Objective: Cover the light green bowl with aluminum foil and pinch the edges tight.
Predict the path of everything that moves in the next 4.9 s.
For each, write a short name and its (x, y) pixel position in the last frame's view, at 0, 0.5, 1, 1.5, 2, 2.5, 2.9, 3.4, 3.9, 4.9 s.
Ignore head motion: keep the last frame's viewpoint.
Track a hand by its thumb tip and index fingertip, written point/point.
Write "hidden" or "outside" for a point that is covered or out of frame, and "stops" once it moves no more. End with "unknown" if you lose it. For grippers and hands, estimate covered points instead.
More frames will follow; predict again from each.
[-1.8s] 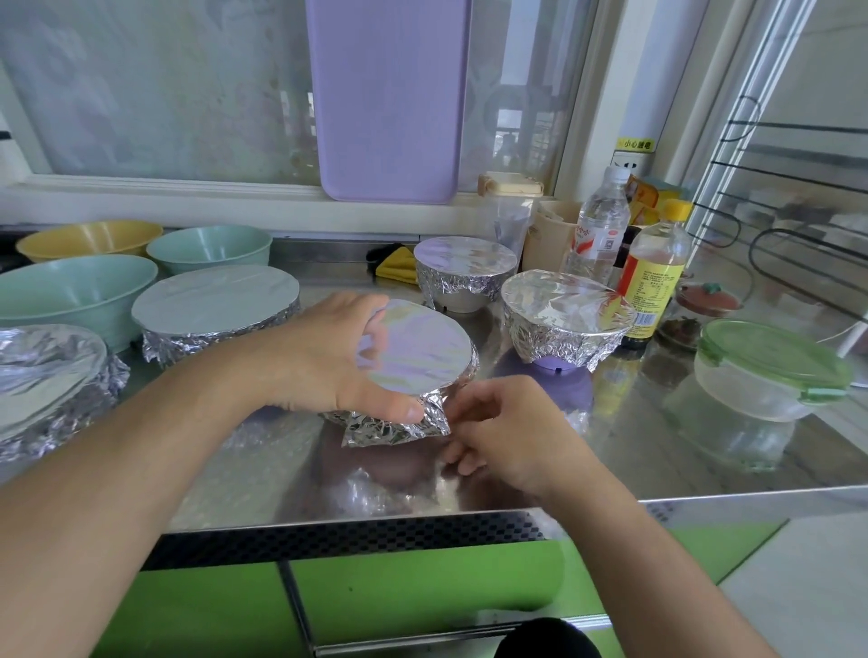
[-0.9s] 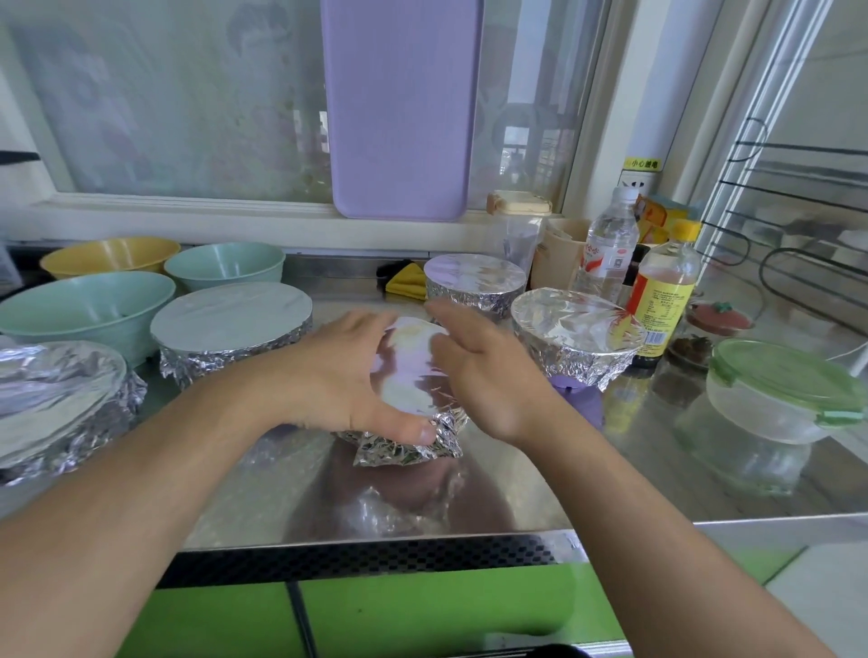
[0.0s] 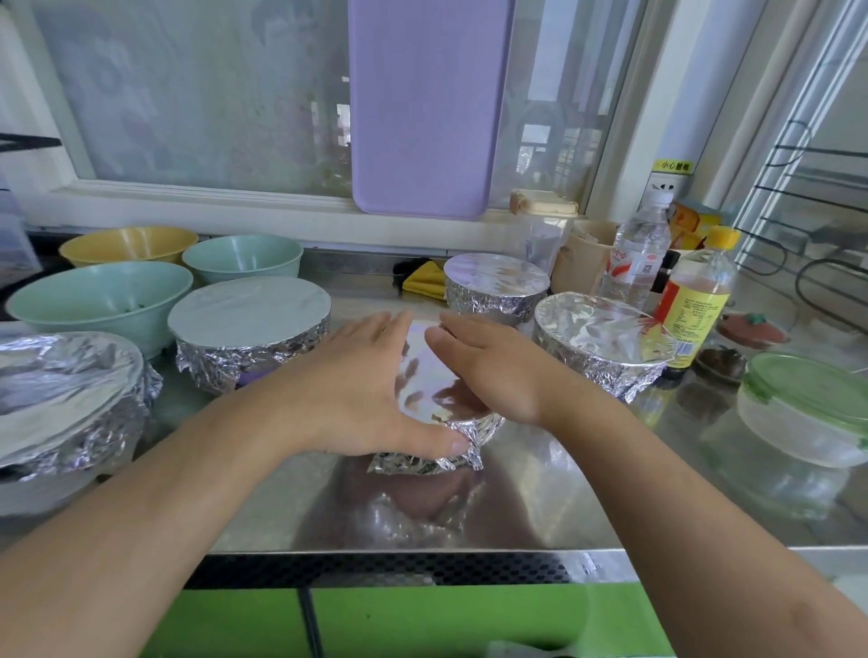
left hand: (467, 452)/(422, 324) (451, 463)/(380, 300) (438, 466)/(341, 300) (430, 464)/(380, 346) (409, 461)/(383, 355) (391, 452)/(382, 364) (366, 425)/(345, 351) (473, 454)/(368, 355) (470, 469)/(350, 343) (380, 420)/(353, 337)
right hand: (425, 331)/(453, 361) (443, 442)/(475, 385) (451, 447)/(470, 343) (453, 456)/(461, 352) (479, 441)/(473, 360) (501, 423)/(488, 365) (499, 420)/(498, 376) (471, 438)/(480, 358) (461, 452)/(470, 364) (451, 438)/(464, 356)

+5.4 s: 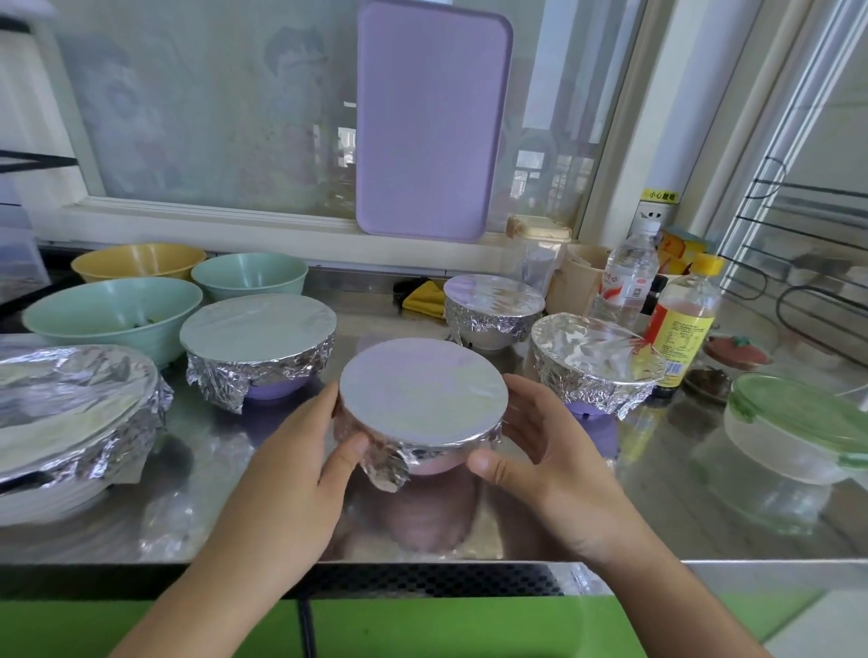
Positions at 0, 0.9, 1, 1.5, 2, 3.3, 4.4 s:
left hand: (363, 437)/(373, 371) (453, 480)/(386, 380) (450, 484)/(385, 381) (445, 478)/(377, 366) (435, 481)/(372, 378) (385, 325)/(398, 340) (328, 383)/(359, 362)
right hand: (468, 464)/(491, 386) (467, 431)/(475, 375) (457, 439)/(474, 369) (449, 463)/(461, 383) (450, 487)/(482, 380) (476, 342)/(446, 341) (486, 395)/(472, 368)

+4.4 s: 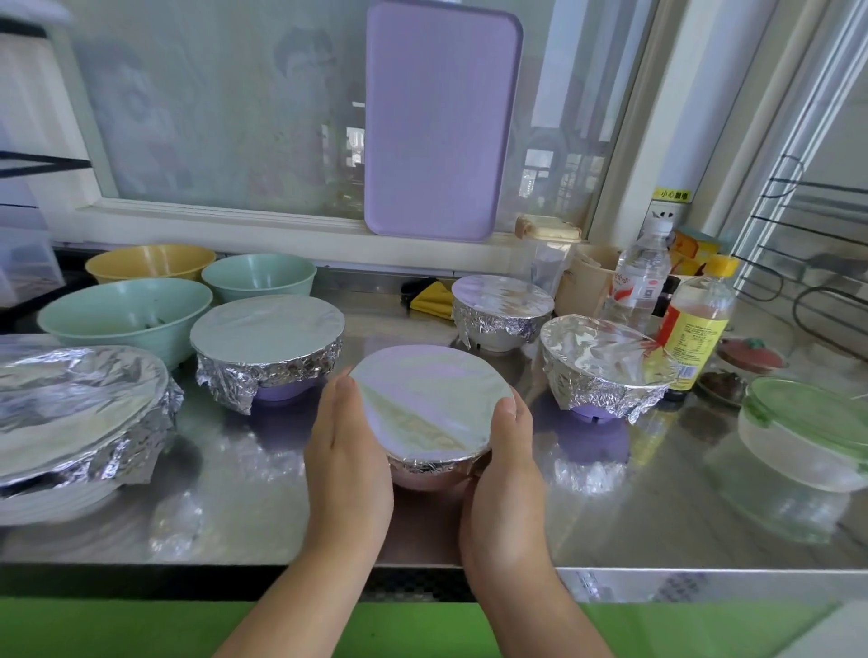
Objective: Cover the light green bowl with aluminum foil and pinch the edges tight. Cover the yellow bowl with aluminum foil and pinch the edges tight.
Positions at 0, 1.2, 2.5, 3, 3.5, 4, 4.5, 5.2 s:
foil-covered pink bowl: (429, 415) (421, 349) (391, 289) stops
light green bowl with food bits: (126, 319) (126, 319) (126, 319) (163, 327) (184, 203) (475, 382) (478, 407) (424, 434)
left hand: (336, 385)/(367, 364) (400, 356)/(402, 343) (132, 260)/(150, 249) (13, 323)/(3, 324) (7, 167)/outside (409, 363)/(428, 369) (398, 397)/(428, 420) (172, 522)/(182, 550)
right hand: (495, 399)/(480, 370) (462, 355)/(446, 352) (235, 274)/(221, 268) (183, 298)/(191, 304) (211, 156)/(228, 178) (530, 358)/(522, 360) (557, 403)/(523, 377) (303, 513)/(286, 534)

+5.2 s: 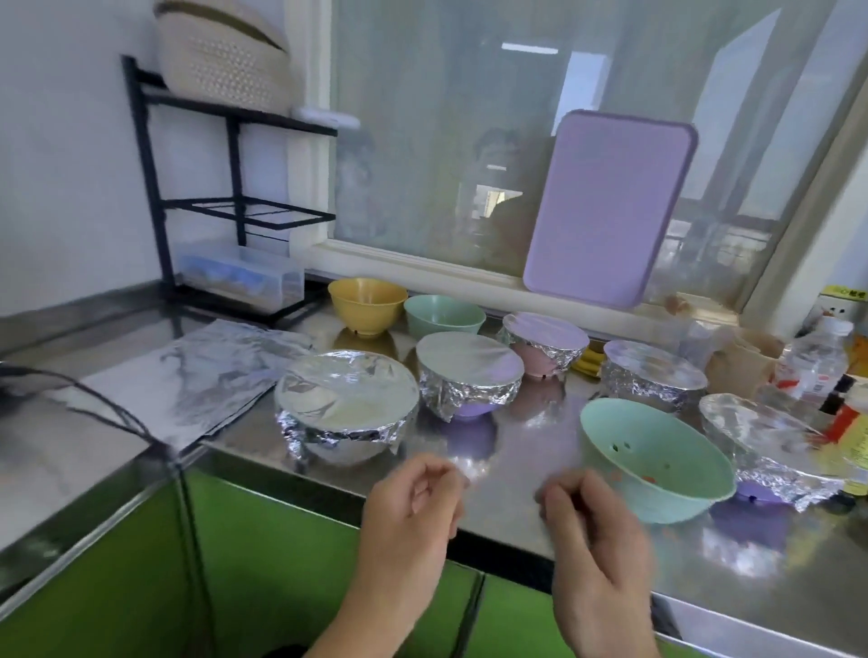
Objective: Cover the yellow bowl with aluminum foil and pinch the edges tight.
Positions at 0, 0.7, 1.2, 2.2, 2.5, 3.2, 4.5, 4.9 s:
aluminum foil sheet: (190, 377) (236, 366) (225, 374) (234, 370) (231, 366) (236, 361) (179, 350) (249, 258)
left hand: (459, 480)/(468, 500) (120, 427)/(137, 403) (115, 441)/(146, 417) (120, 433)/(138, 436) (116, 431)/(148, 409) (154, 412)/(177, 393) (140, 353)/(126, 338) (204, 249)/(183, 256)
right hand: (551, 496)/(541, 507) (156, 442)/(172, 390) (158, 436)/(172, 422) (202, 414)/(207, 389) (204, 399)/(214, 382) (207, 374)/(209, 373) (168, 353)/(166, 344) (359, 288)/(327, 317)

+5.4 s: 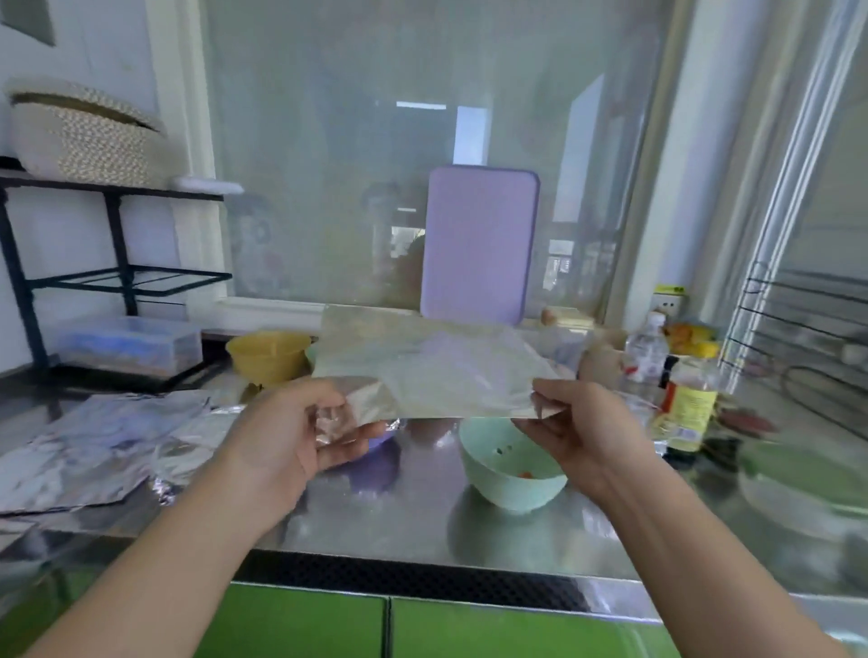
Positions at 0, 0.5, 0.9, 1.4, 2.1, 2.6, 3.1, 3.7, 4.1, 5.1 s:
aluminum foil sheet: (434, 370) (517, 440) (511, 453) (512, 479) (512, 484) (507, 488) (507, 491) (509, 486) (505, 479) (511, 491)
left hand: (346, 403)/(372, 387) (454, 437)/(457, 453) (455, 444)/(457, 453) (443, 466)/(442, 472) (507, 432)/(506, 424) (496, 443)/(495, 451) (504, 452)/(494, 423) (555, 511)/(491, 427) (556, 537)/(489, 422) (524, 436)/(488, 431)
right hand: (530, 393)/(535, 389) (597, 457)/(606, 453) (595, 463)/(587, 461) (593, 473)/(591, 488) (531, 439)/(519, 433) (515, 446)/(505, 433) (516, 467)/(536, 476) (505, 453)/(514, 471) (506, 471)/(521, 445) (528, 466)/(537, 472)

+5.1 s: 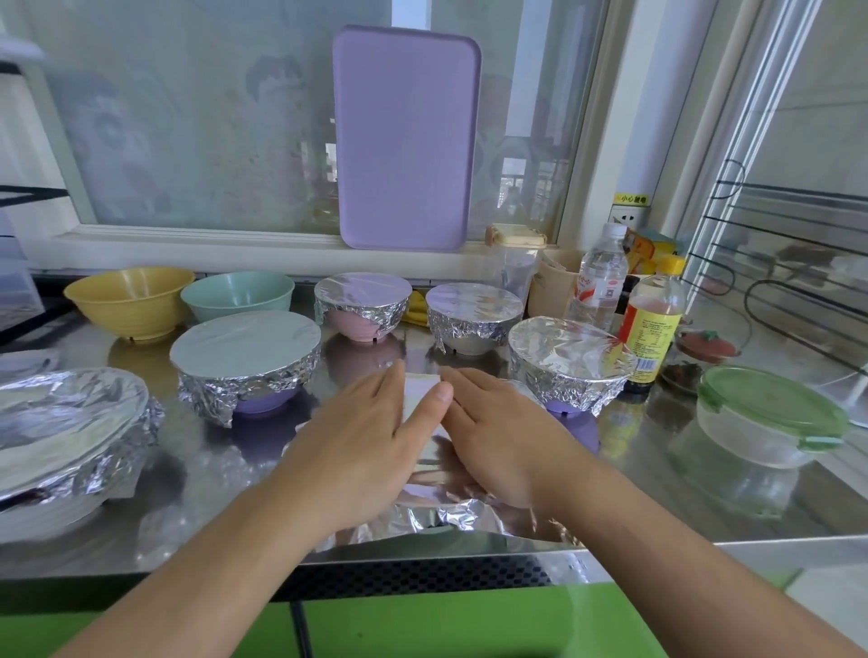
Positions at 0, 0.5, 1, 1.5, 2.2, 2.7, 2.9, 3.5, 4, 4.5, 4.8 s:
left hand: (443, 392)/(406, 381) (437, 409)/(396, 370) (427, 404)/(396, 376) (477, 503)/(396, 366) (485, 511)/(409, 363) (483, 512)/(395, 356) (474, 525)/(395, 362) (467, 531)/(406, 365) (451, 544)/(386, 358) (415, 384)/(409, 349) (404, 393)/(395, 361)
right hand: (457, 422)/(469, 426) (462, 419)/(479, 429) (431, 389)/(435, 408) (454, 387)/(464, 410) (417, 402)/(417, 369) (450, 408)/(453, 410) (454, 425)/(469, 418) (446, 495)/(449, 368) (478, 537)/(467, 368) (450, 410)/(456, 417) (467, 425)/(480, 428)

